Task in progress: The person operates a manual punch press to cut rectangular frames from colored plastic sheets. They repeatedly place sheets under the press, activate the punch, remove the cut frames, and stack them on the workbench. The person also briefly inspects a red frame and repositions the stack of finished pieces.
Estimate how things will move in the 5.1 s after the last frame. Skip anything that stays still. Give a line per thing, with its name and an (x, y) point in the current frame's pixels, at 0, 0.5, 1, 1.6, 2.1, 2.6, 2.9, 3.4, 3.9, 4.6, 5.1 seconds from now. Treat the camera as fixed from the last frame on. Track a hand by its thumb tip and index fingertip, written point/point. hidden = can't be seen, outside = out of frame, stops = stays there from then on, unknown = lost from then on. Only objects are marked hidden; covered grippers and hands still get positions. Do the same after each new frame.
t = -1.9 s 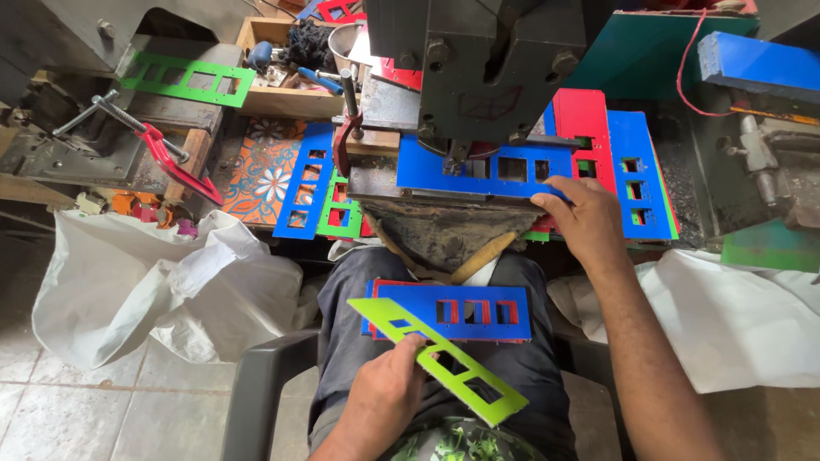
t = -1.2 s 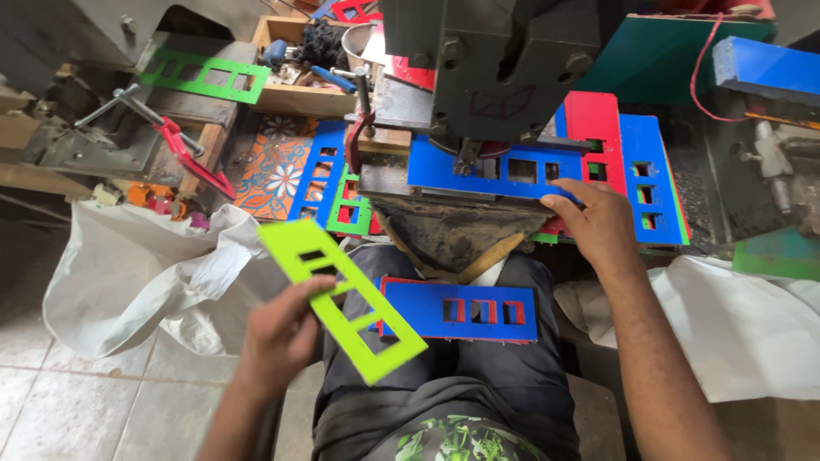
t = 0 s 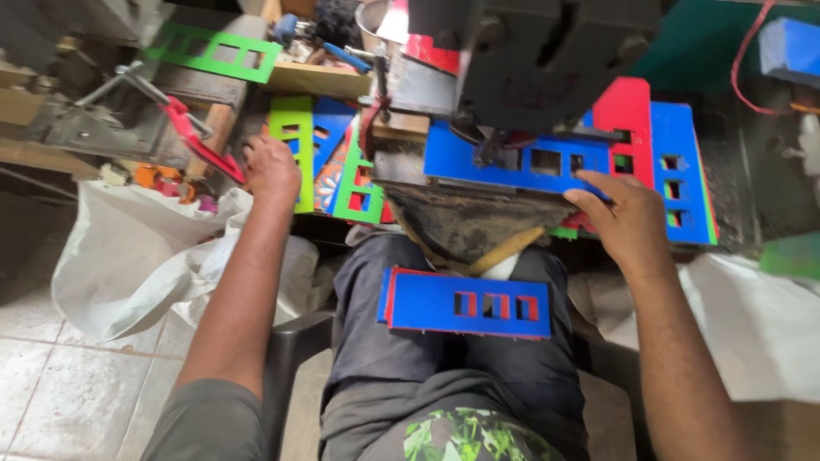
blue punched plastic sheet: (516, 159) (516, 159) (516, 159) (516, 159) (717, 168) (715, 166) (778, 265) outside outside (308, 199) (311, 156)
blue punched plastic sheet: (470, 305) (470, 305) (544, 348) (730, 314) (747, 203) (736, 190) (700, 194) (592, 170) (561, 166) (567, 169) (567, 169)
blue punched plastic sheet: (324, 137) (341, 150) (341, 150) (341, 150) (341, 150) (341, 150) (341, 150) (341, 150) (341, 150) hidden hidden
left hand: (277, 149)/(266, 139) (525, 276)/(511, 271) outside outside (794, 265)/(812, 185) (795, 293)/(804, 185) outside outside outside (271, 233)/(258, 168) (305, 173)/(251, 132)
right hand: (565, 192)/(579, 170) (595, 378)/(598, 302) outside/(792, 439) outside outside outside outside outside (810, 245)/(816, 208) (813, 247)/outside (744, 207)/(757, 164)

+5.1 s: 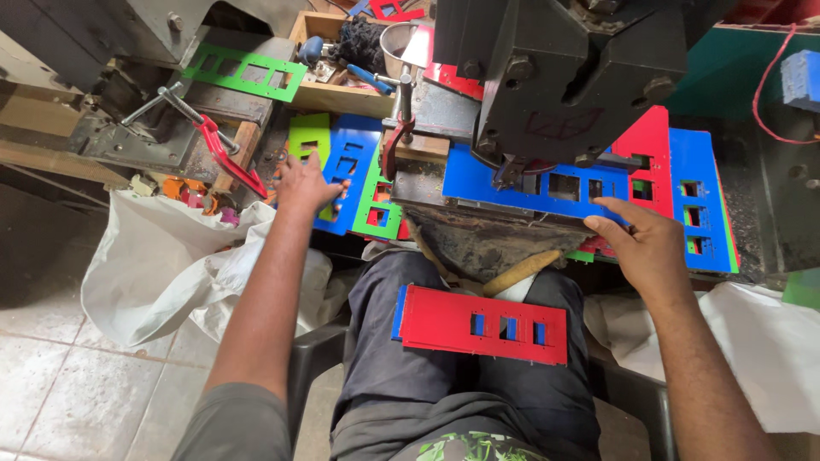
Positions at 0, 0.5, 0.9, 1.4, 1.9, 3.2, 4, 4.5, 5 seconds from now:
blue punched plastic sheet: (536, 182) (536, 182) (536, 182) (536, 182) (536, 182) (559, 214) (344, 329) (344, 306) (328, 271)
red punched plastic sheet: (484, 325) (484, 325) (484, 325) (501, 356) (639, 336) (702, 224) (549, 196) stops
left hand: (339, 186)/(305, 156) (365, 195)/(354, 201) (588, 317)/(581, 310) (569, 460)/(592, 362) outside (671, 287)/(680, 274) (414, 396)/(418, 360) (384, 357)/(383, 329) (348, 305)/(358, 295)
right hand: (588, 225)/(600, 201) (627, 236)/(637, 215) (640, 343)/(682, 301) outside/(638, 390) outside outside (656, 261)/(664, 234) (632, 267)/(639, 237) (630, 251)/(638, 223)

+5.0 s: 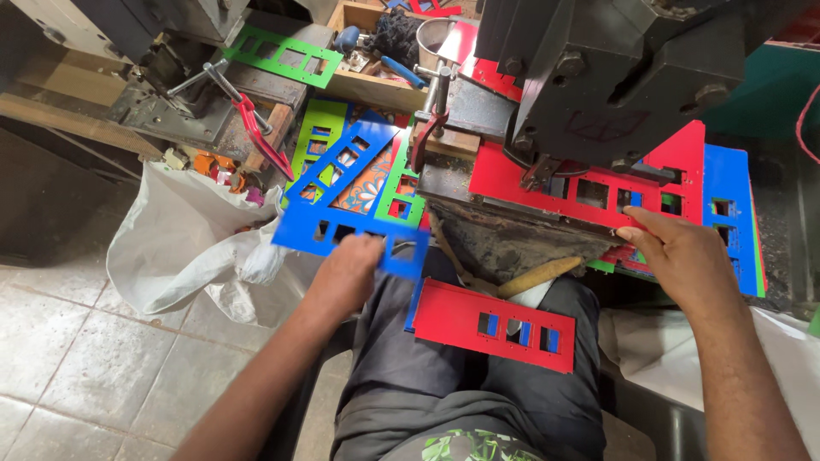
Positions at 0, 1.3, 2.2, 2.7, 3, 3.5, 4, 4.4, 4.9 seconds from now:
blue punched plastic sheet: (351, 237) (339, 174) stops
red punched plastic sheet: (564, 187) (564, 187) (564, 187) (570, 197) (572, 195) (577, 198) (597, 303) (471, 332) (416, 337)
red punched plastic sheet: (495, 327) (495, 327) (797, 304) (749, 255) (749, 249) (749, 244) (688, 245) (593, 207) (568, 194)
left hand: (368, 263)/(377, 254) (652, 326)/(675, 305) (703, 283)/(703, 255) (667, 259)/(669, 244) (664, 257)/(662, 252) (660, 259)/(659, 248) (658, 378)/(672, 353) (517, 400)/(515, 385) (457, 400)/(446, 378)
right hand: (621, 232)/(631, 209) (608, 410)/(597, 345) outside outside outside outside outside (712, 280)/(727, 258) (654, 256)/(667, 238)

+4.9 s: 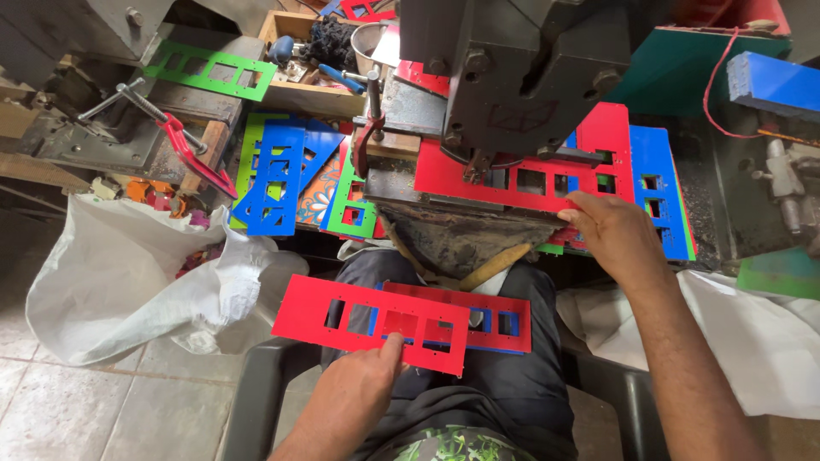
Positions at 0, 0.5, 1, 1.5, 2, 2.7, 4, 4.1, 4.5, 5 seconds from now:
red punched plastic sheet: (372, 324) (378, 331) (385, 318) (333, 235) (294, 160) (291, 176) stops
red punched plastic sheet: (506, 177) (506, 181) (520, 184) (510, 181) (503, 160) (542, 184) (549, 187) (550, 190) (558, 241) (506, 426)
left hand: (404, 368)/(392, 350) (406, 380)/(397, 355) (413, 368)/(405, 349) (343, 276)/(343, 263) (281, 175)/(279, 173) (452, 179)/(445, 184) (462, 183)/(459, 191) (463, 187)/(459, 194) (464, 248)/(457, 260) outside/(394, 454)
right hand: (563, 215)/(573, 199) (565, 218)/(575, 200) (579, 221)/(590, 202) (563, 220)/(572, 199) (557, 195)/(566, 176) (604, 218)/(628, 177) (617, 220)/(641, 179) (620, 224)/(642, 183) (638, 284)/(664, 233) (598, 458)/(598, 411)

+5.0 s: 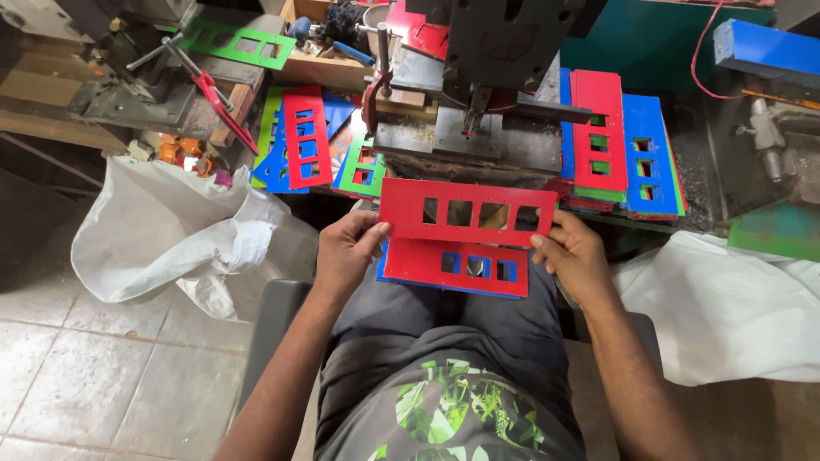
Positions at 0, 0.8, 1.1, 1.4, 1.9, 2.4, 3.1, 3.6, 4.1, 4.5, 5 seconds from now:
red punched plastic sheet: (468, 214) (455, 215) (449, 214) (450, 213) (415, 211) (317, 129) (294, 114) stops
red punched plastic sheet: (456, 265) (456, 265) (456, 265) (456, 265) (456, 265) (456, 265) (567, 211) (603, 141) (575, 105) (571, 104) (512, 85)
left hand: (386, 225)/(388, 222) (369, 209)/(374, 208) (361, 204)/(367, 201) (364, 198)/(370, 195) (373, 206)/(380, 209) (288, 111)/(278, 120) (394, 146)/(377, 153) (555, 97)/(558, 96) (511, 89)/(509, 51) (501, 108)/(501, 66) (445, 105)/(445, 55)
right hand: (534, 238)/(536, 211) (520, 230)/(517, 223) (515, 225)/(510, 225) (515, 221)/(511, 222) (469, 230)/(463, 229) (470, 253)/(467, 200) (626, 215)/(634, 188) (669, 144)/(678, 124) (636, 100)/(646, 86) (631, 99)/(641, 84) (562, 84)/(574, 72)

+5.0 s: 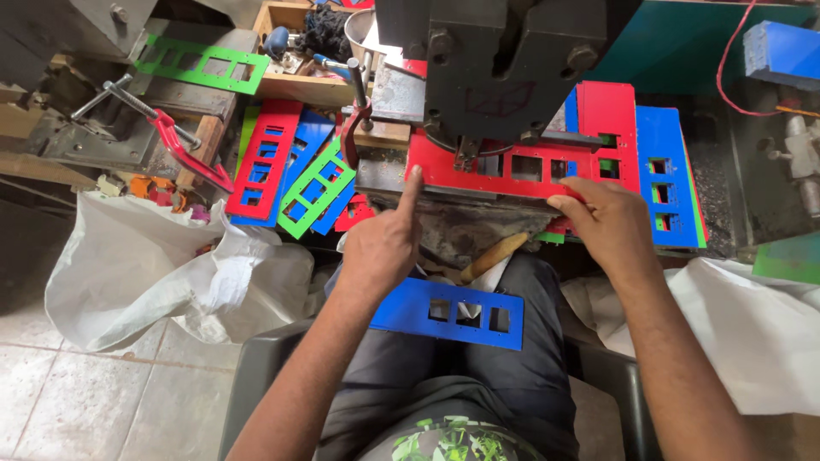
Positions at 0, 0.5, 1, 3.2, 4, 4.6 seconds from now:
red punched plastic sheet: (498, 166) (498, 166) (505, 166) (518, 175) (521, 160) (516, 161)
blue punched plastic sheet: (443, 311) (443, 311) (443, 311) (559, 326) (643, 187) (633, 181)
left hand: (414, 223)/(411, 168) (426, 207)/(415, 165) (434, 203)/(424, 170) unknown
right hand: (553, 201)/(567, 183) (551, 206)/(567, 184) (558, 241)/(612, 193) (641, 374)/(644, 354) (741, 233)/(751, 220) (721, 225)/(732, 206)

